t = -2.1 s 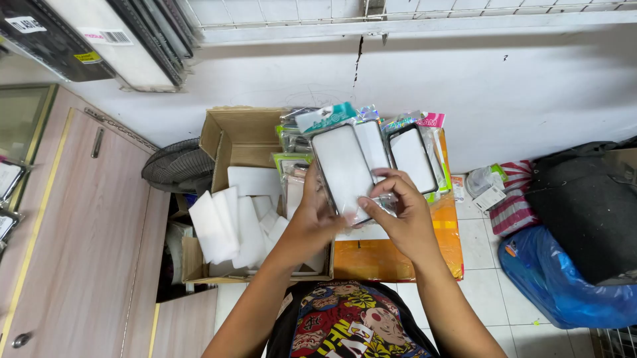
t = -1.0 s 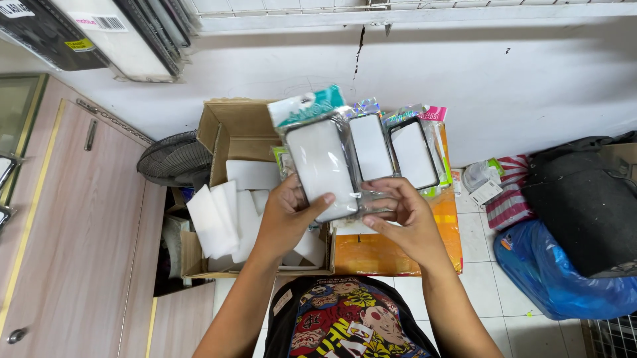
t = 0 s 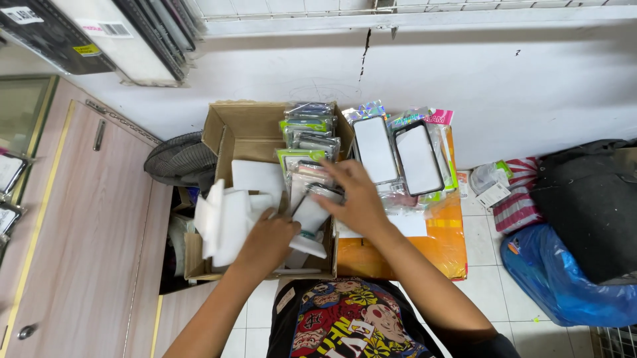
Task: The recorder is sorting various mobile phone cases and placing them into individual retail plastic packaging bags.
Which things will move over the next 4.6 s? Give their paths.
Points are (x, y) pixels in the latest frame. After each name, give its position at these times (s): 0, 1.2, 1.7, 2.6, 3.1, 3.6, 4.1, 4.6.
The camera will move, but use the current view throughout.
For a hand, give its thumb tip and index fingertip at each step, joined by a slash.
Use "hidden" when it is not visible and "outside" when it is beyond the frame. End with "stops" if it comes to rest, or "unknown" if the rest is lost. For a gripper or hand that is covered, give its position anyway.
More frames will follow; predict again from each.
black-rimmed phone case: (375, 150) (386, 156) (357, 183) (341, 200) (392, 197) (377, 200) (380, 201) (336, 212)
clear bag with holographic header: (374, 144) (386, 151) (357, 171) (338, 190) (390, 189) (376, 194) (380, 194) (332, 203)
white foam insert: hidden (309, 208) (353, 182) (346, 203) (398, 198) (386, 200) (388, 202) (347, 215)
bunch of white foam sheets: (227, 224) (219, 228) (219, 228) (219, 228) (219, 228) (224, 228) (253, 230) (229, 223)
left hand: (285, 247)/(294, 236) (305, 202)/(305, 184) (366, 190)/(324, 161) (345, 174)/(341, 164) (168, 179)/(164, 190) (208, 228)/(201, 213) (254, 238)/(230, 211) (318, 200)/(327, 200)
right hand: (315, 201)/(315, 166) (410, 156)/(415, 146) (376, 190)/(371, 180) (350, 204)/(357, 193) (402, 202)/(407, 192) (391, 202)/(396, 195) (392, 202)/(397, 193) (353, 216)/(357, 204)

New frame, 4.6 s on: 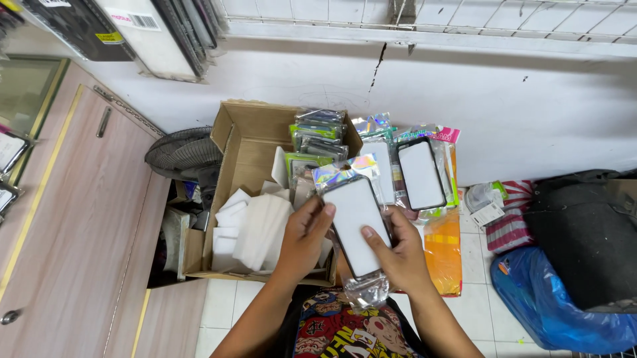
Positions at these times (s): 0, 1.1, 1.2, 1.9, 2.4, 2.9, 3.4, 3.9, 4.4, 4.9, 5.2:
black-rimmed phone case: (358, 226) (397, 208) (395, 218) (392, 216) (383, 227) (386, 223) (382, 229) (382, 230) (353, 207) (336, 203) (352, 207)
clear bag with holographic header: (355, 217) (273, 173) (263, 183) (283, 226) (269, 181) (269, 186) (282, 152) (284, 144) (304, 112) (317, 137) (355, 140)
white foam insert: (358, 226) (397, 208) (395, 218) (392, 216) (383, 227) (386, 223) (382, 229) (382, 230) (353, 207) (336, 203) (352, 207)
left hand: (332, 208)/(339, 208) (314, 195)/(316, 186) (309, 194)/(311, 187) (322, 220)/(315, 216) (315, 199)/(315, 186) (328, 203)/(328, 185) (339, 196)/(342, 183) (357, 193)/(362, 179) (334, 158)/(363, 145) (337, 188)/(366, 183) (320, 220)/(330, 203)
right hand: (365, 227)/(370, 215) (425, 217)/(428, 207) (415, 225)/(416, 216) (413, 221)/(411, 216) (399, 230)/(399, 220) (403, 232)/(406, 221) (401, 234)/(401, 228) (397, 231)/(399, 228) (372, 240)/(386, 207) (343, 264)/(349, 230) (343, 270)/(357, 241)

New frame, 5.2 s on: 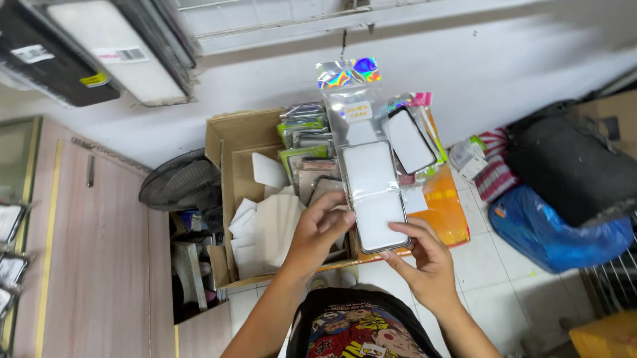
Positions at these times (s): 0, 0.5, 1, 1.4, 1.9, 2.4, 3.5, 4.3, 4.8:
black-rimmed phone case: (375, 196) (381, 205) (353, 210) (358, 197) (364, 188) (349, 193) (337, 174) (341, 181) (362, 177)
clear bag with holographic header: (360, 134) (390, 137) (357, 147) (342, 144) (363, 126) (329, 144) (333, 166) (335, 174) (357, 167)
white foam insert: (375, 196) (381, 205) (353, 210) (358, 197) (364, 188) (349, 193) (337, 174) (341, 181) (362, 177)
left hand: (350, 217)/(352, 199) (347, 231)/(355, 217) (348, 218)/(345, 204) (346, 200)/(352, 187) (370, 203)/(362, 183) (327, 163)/(361, 151) (344, 176)/(359, 166) (356, 192)/(352, 177) (361, 207)/(360, 181)
right hand: (384, 255)/(389, 225) (375, 271)/(386, 248) (358, 269)/(366, 253) (376, 253)/(385, 237) (372, 246)/(383, 235) (377, 254)/(375, 225) (395, 210)/(399, 198) (391, 238)/(386, 226) (380, 214)/(382, 202)

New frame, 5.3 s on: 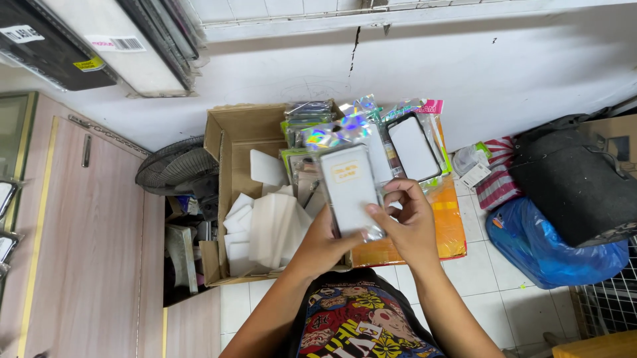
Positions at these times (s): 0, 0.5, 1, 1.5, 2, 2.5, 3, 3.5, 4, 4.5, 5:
black-rimmed phone case: (351, 191) (374, 157) (362, 203) (313, 206) (320, 209) (307, 210) (316, 208) stops
clear bag with holographic header: (348, 179) (361, 152) (354, 205) (311, 209) (319, 211) (307, 210) (316, 208) stops
white foam insert: (351, 191) (375, 156) (365, 202) (317, 206) (322, 209) (311, 209) (315, 209) (315, 209) (315, 209) (315, 209) hidden
bunch of white foam sheets: (271, 230) (271, 230) (253, 221) (242, 224) (240, 225) (240, 229) (249, 228) stops
left hand: (366, 233)/(356, 200) (327, 242)/(344, 212) (274, 255)/(286, 246) (307, 260)/(288, 237) (314, 250)/(295, 243) (306, 230)/(295, 221) (300, 269)/(311, 247) (330, 278)/(334, 263) (332, 263)/(307, 250) (315, 255)/(308, 237) (316, 246)/(313, 229)
right hand: (366, 211)/(384, 192) (418, 183)/(426, 171) (387, 190)/(386, 172) (327, 203)/(323, 187) (331, 213)/(337, 179) (319, 206)/(308, 184) (373, 166)/(393, 153) (386, 157)/(393, 152) (386, 157)/(394, 155) (368, 158)/(389, 140) (383, 147)/(390, 147)

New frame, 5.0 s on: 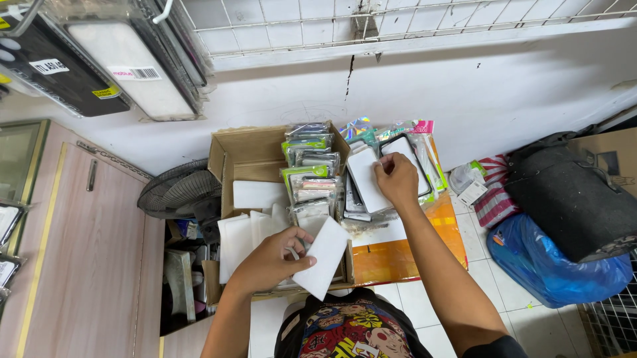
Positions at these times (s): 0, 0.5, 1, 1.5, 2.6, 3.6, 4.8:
white foam insert: (321, 257) (333, 201) (349, 198) (344, 217) (389, 213) (371, 224) (317, 192)
clear phone case: (369, 180) (376, 174) (356, 203) (347, 214) (392, 207) (375, 217) (319, 186)
clear bag with holographic header: (365, 167) (377, 152) (353, 167) (327, 178) (274, 182) (280, 172) (303, 170)
left hand: (314, 261)/(311, 245) (324, 218)/(320, 219) (366, 216)/(338, 202) (338, 206)/(340, 200) (316, 199)/(315, 196) (336, 207)/(328, 179) (336, 201)/(354, 180)
right hand: (377, 165)/(383, 164) (392, 157)/(400, 161) (361, 188)/(375, 183) (350, 203)/(355, 189) (406, 212)/(409, 204) (381, 214)/(395, 209) (360, 238)/(365, 214)

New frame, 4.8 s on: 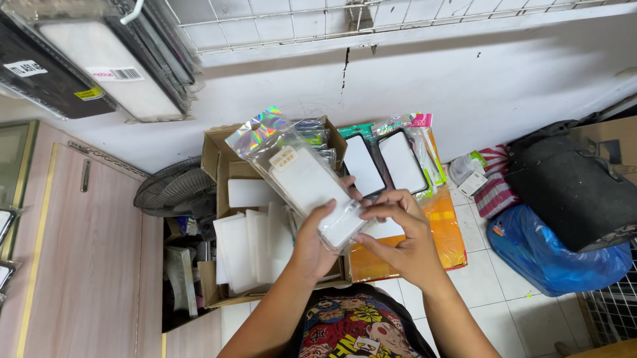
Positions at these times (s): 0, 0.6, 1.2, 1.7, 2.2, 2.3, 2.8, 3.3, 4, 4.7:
white foam insert: (314, 194) (321, 181) (324, 182) (348, 182) (349, 178) (349, 175) (329, 189) (324, 193) (310, 237) (319, 238)
clear phone case: (314, 194) (321, 181) (324, 182) (348, 182) (349, 178) (349, 175) (329, 189) (324, 193) (310, 237) (319, 238)
clear bag with holographic header: (297, 177) (321, 185) (322, 181) (347, 182) (347, 171) (347, 166) (320, 175) (311, 192) (311, 239) (318, 240)
left hand: (333, 203)/(351, 181) (344, 209)/(359, 193) (329, 198)/(342, 191) (323, 211)/(305, 164) (337, 220)/(330, 229) (335, 220)/(320, 228) (347, 222)/(344, 205) (304, 253)/(296, 235) (282, 247)/(261, 233) (288, 254)/(264, 243)
right hand: (359, 240)/(363, 216) (376, 243)/(369, 207) (382, 212)/(382, 200) (378, 217)/(375, 207) (377, 219)/(388, 225) (378, 217)/(391, 224) (354, 226)/(359, 210) (373, 199)/(375, 183) (318, 232)/(311, 221) (367, 175)/(381, 167)

